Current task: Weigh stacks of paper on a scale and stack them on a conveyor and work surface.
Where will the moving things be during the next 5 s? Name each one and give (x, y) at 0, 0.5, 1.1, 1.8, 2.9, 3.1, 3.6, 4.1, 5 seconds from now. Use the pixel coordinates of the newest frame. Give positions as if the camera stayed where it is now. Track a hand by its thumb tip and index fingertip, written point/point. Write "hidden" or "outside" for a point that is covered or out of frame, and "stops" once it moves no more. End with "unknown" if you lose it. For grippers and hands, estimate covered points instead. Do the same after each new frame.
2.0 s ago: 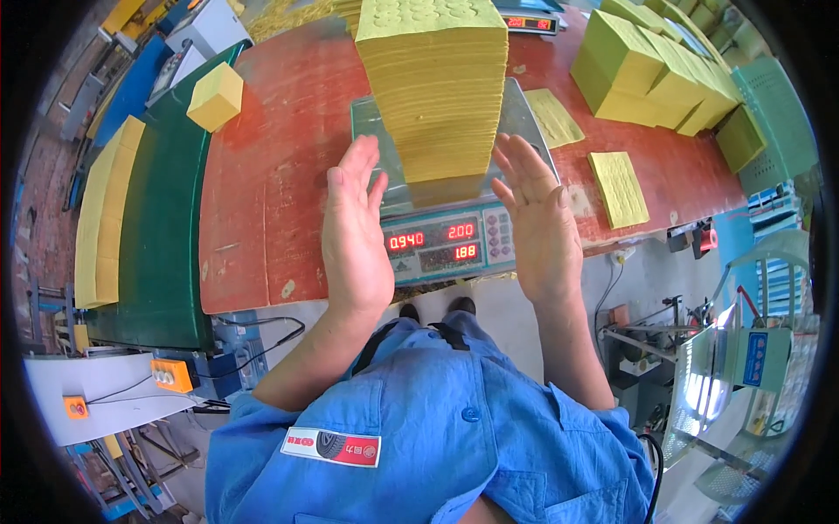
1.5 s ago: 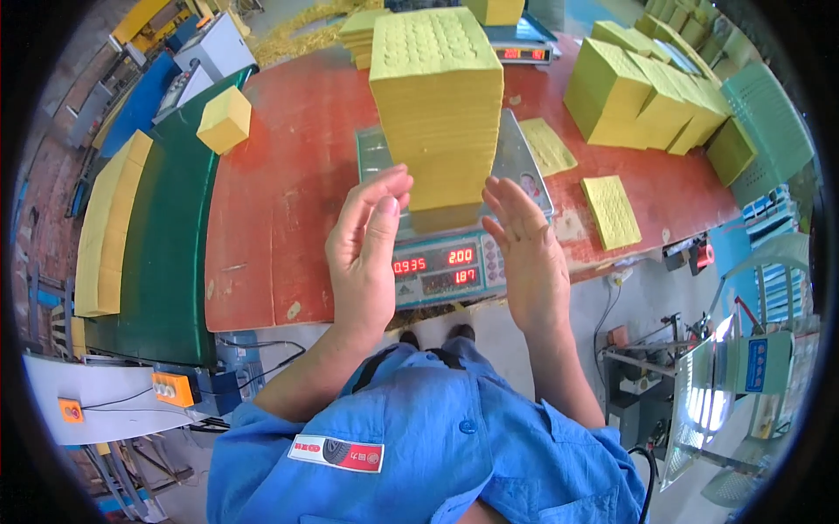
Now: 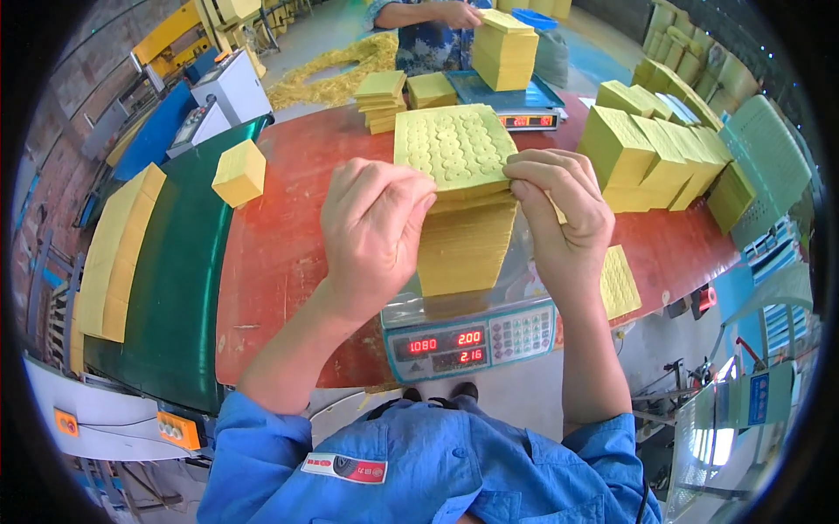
thin sheaf of yellow embossed sheets: (455, 149) (465, 201) (545, 253) (604, 281) (614, 276) stops
left hand: (427, 197)/(429, 188) (381, 242)/(380, 229) (505, 302)/(504, 298) (592, 302)/(589, 311) (587, 307)/(584, 306) (545, 323)/(547, 321) (415, 342)/(418, 340) (391, 307)/(397, 306) (415, 151)/(428, 150)
right hand: (521, 185)/(518, 173) (549, 242)/(551, 221) (590, 306)/(596, 280) (629, 297)/(627, 289) (623, 293)/(620, 283) (606, 299)/(605, 288) (516, 324)/(512, 309) (496, 315)/(496, 296) (529, 169)/(517, 156)

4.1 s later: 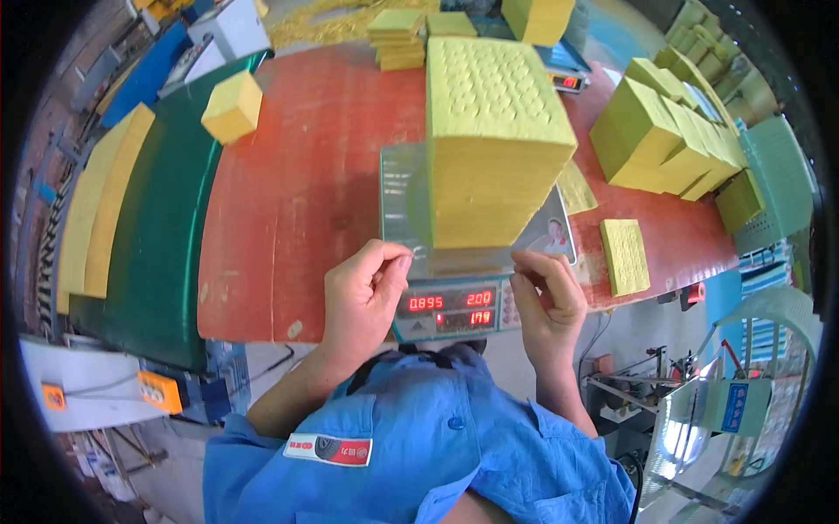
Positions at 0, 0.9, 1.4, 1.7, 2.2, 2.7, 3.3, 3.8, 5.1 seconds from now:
tall stack of yellow embossed paper: (493, 144) (492, 130) (507, 194) (510, 196) (504, 196) (563, 223) (699, 250) (713, 238) (741, 199)
left hand: (402, 258)/(408, 257) (450, 79)/(459, 83) (466, 169)/(487, 177) (480, 151)/(494, 162) (491, 151)/(494, 162) (561, 204)/(553, 204) (714, 239)/(697, 234) (728, 240)/(711, 236) (745, 204)/(727, 206)
right hand: (517, 277)/(521, 255) (569, 123)/(554, 107) (565, 230)/(548, 201) (560, 240)/(547, 212) (532, 279)/(514, 272) (564, 301)/(539, 279) (681, 302)/(664, 284) (697, 286)/(687, 279) (716, 235)/(720, 238)

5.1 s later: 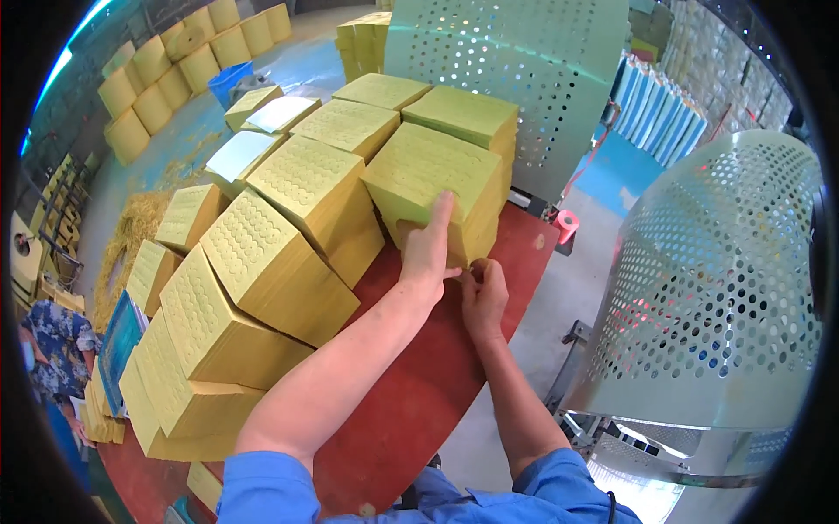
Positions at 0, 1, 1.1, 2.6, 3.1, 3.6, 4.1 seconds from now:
left hand: (445, 195)/(436, 216) outside outside unknown
right hand: (464, 273)/(475, 268) outside outside unknown

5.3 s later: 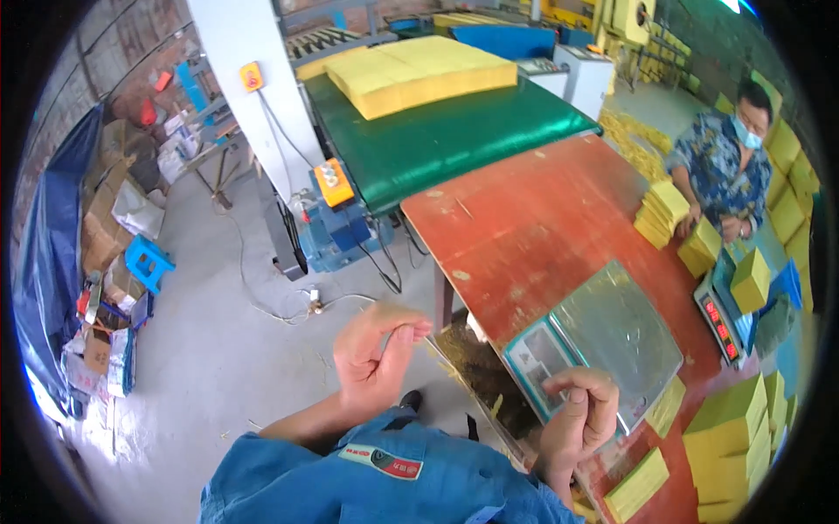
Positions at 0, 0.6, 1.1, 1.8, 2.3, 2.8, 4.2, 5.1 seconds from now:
left hand: (403, 325)/(420, 320) (325, 209)/(326, 201) (339, 202)/(341, 188) (339, 206)/(341, 197) stops
right hand: (577, 385)/(572, 378) (358, 206)/(355, 196) (354, 204)/(350, 191) (351, 207)/(351, 192) (351, 205)/(350, 192) stops

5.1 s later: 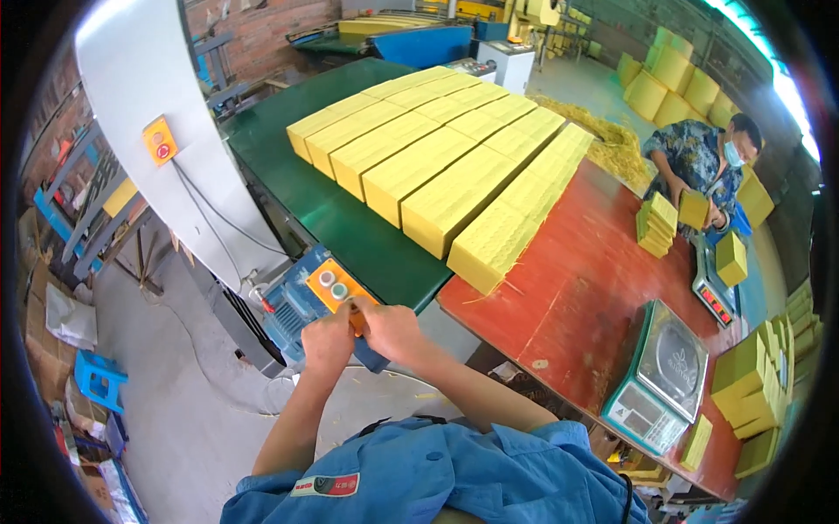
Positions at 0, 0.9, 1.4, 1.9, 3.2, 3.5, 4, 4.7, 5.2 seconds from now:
yellow paper stack with ragged edges: (482, 259) (482, 259) (482, 259) (518, 279) (529, 353) (625, 371) (696, 367) (692, 358) (694, 357)
left hand: (347, 322)/(347, 309) (350, 320)/(351, 307) (510, 291)/(524, 272) (531, 272)/(535, 258) (540, 354)/(552, 337) (620, 361)/(634, 341) (678, 371)/(681, 362) (679, 350)/(678, 326) (667, 358)/(665, 360)
right hand: (363, 323)/(357, 304) (366, 325)/(360, 304) (524, 305)/(530, 280) (558, 279)/(568, 261) (544, 390)/(532, 379) (645, 404)/(645, 393) (704, 383)/(721, 367) (683, 373)/(699, 353) (683, 374)/(700, 353)

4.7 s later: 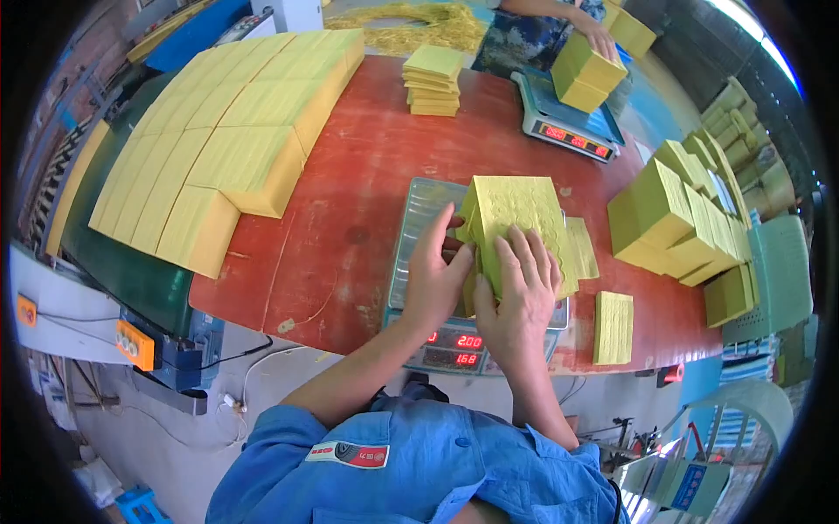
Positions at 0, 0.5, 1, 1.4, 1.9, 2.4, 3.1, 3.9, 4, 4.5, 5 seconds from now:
yellow paper stack with ragged edges: (514, 242) (513, 241) (516, 243) (517, 244) (517, 244) (516, 243) (504, 243) (490, 243) stops
thin yellow paper strip: (461, 229) (450, 258) hidden hidden hidden hidden hidden hidden hidden hidden hidden
thin yellow paper strip: hidden hidden hidden hidden (480, 282) (409, 379) hidden hidden hidden hidden hidden
left hand: (468, 244)/(458, 208) (423, 275)/(421, 279) (425, 321)/(439, 280) (453, 282)/(457, 272) (476, 288)/(473, 279) (392, 368)/(394, 367) (329, 408)/(323, 400) (301, 357)/(303, 347) (267, 301)/(270, 295) (263, 176)/(264, 157) (260, 157)/(259, 151)
right hand: (485, 280)/(505, 241) (489, 280)/(507, 239) (505, 283)/(517, 241) (505, 285)/(517, 243) (507, 283)/(519, 242) (509, 282)/(519, 242) (530, 266)/(529, 231) (310, 342)/(311, 329) (290, 308)/(290, 297) (271, 161)/(269, 147) (286, 158)/(287, 143)

